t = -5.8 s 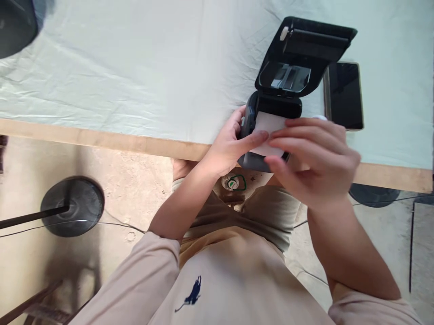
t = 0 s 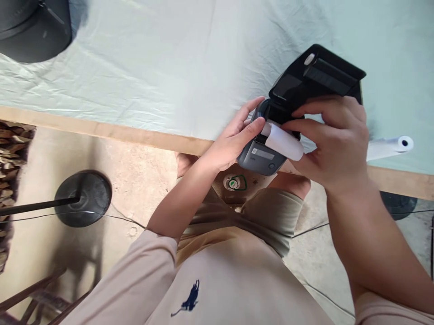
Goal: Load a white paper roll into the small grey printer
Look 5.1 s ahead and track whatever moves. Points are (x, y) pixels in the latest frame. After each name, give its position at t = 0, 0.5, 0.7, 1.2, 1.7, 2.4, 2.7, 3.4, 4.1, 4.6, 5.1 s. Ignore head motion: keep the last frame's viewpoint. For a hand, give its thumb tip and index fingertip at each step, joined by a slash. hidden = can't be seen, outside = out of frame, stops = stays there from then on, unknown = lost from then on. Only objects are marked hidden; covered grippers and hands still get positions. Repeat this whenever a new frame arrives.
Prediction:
white paper roll with narrow core: (391, 147) (391, 147) (391, 147) (391, 147) (391, 147) (391, 147) (391, 147) (393, 149) (395, 150) (404, 143) (349, 135)
white paper roll with wide core: (283, 140) (272, 135) (271, 138) (261, 157) (263, 152) (272, 133) (275, 134) (355, 118) (339, 145) stops
left hand: (264, 110)/(268, 97) (270, 138)/(262, 96) (271, 142)/(265, 96) (266, 119)/(267, 103) (248, 97)/(262, 97) (262, 112)/(275, 100) (264, 113)/(273, 101) (264, 114)/(271, 103) (264, 113)/(269, 98) (268, 114)/(273, 102) (268, 113)/(272, 102)
right hand: (280, 137)/(282, 128) (302, 144)/(311, 109) (338, 107)/(358, 51) (271, 132)/(281, 104) (277, 144)/(293, 98) (276, 130)/(274, 111) (277, 132)/(276, 110) (342, 131)/(351, 108) (347, 151)/(389, 129) (375, 124)/(415, 121) unknown

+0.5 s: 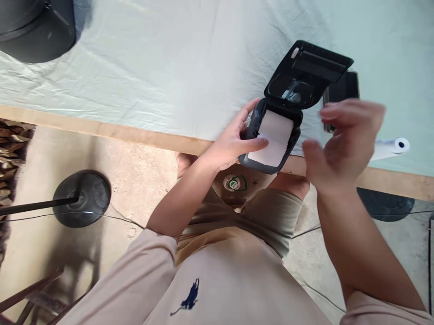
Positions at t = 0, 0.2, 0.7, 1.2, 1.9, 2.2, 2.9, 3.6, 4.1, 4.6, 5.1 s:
white paper roll with narrow core: (392, 148) (392, 148) (392, 148) (392, 148) (392, 148) (392, 148) (391, 149) (391, 150) (400, 144) (347, 136) (273, 125)
white paper roll with wide core: (273, 135) (271, 138) (261, 157) (263, 151) (273, 134) (275, 135) (355, 119) (334, 147) stops
left hand: (271, 139)/(262, 98) (271, 142)/(265, 97) (267, 120)/(267, 104) (249, 98)/(263, 99) (262, 113)/(275, 101) (264, 114)/(274, 102) (265, 114)/(272, 104) (264, 114)/(269, 100) (268, 115)/(274, 103) (268, 114)/(272, 103) (270, 117)/(270, 108)
right hand: (301, 144)/(310, 110) (336, 109)/(355, 55) (272, 133)/(281, 106) (277, 144)/(293, 99) (276, 130)/(274, 112) (277, 133)/(276, 111) (341, 131)/(348, 109) (345, 151)/(386, 130) (372, 126)/(410, 123) unknown

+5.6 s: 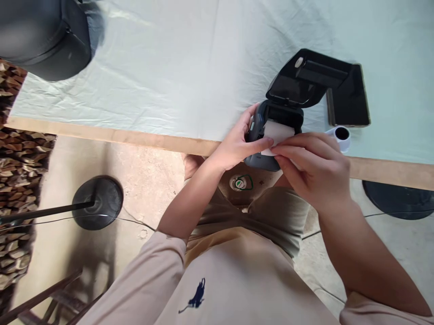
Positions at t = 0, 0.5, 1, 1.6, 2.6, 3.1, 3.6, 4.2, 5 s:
white paper roll with narrow core: (277, 135) (277, 144) (275, 158) (271, 161) (276, 137) (333, 136) (384, 136) (390, 142) (390, 142)
white paper roll with wide core: (340, 137) (340, 137) (340, 137) (340, 137) (340, 137) (340, 137) (340, 137) (337, 139) (291, 123)
left hand: (278, 139)/(271, 104) (275, 152)/(261, 96) (275, 158)/(259, 91) (256, 112)/(269, 100) (267, 121)/(266, 95) (267, 114)/(267, 96) (269, 114)/(270, 93) (269, 116)/(270, 95) (269, 118)/(271, 98)
right hand: (276, 154)/(267, 155) (308, 134)/(329, 105) (281, 140)/(298, 105) (279, 144)/(301, 105) (279, 134)/(275, 118) unknown

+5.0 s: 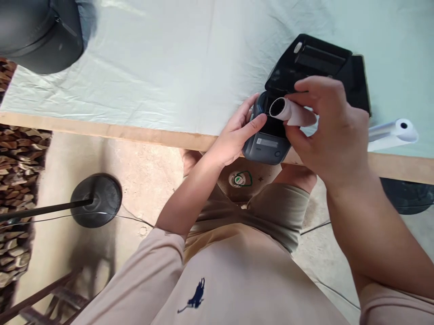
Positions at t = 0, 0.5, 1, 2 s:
small grey printer: (270, 126) (272, 120) (275, 119) (278, 125)
white paper roll with wide core: (292, 112) (276, 129) (277, 135) (275, 150)
left hand: (268, 109)/(271, 90) (271, 115)/(266, 90) (269, 141)/(259, 84) (257, 103)/(263, 90)
right hand: (290, 128)/(290, 91) (268, 139)/(269, 139) (343, 88)/(356, 50) (279, 140)/(298, 97)

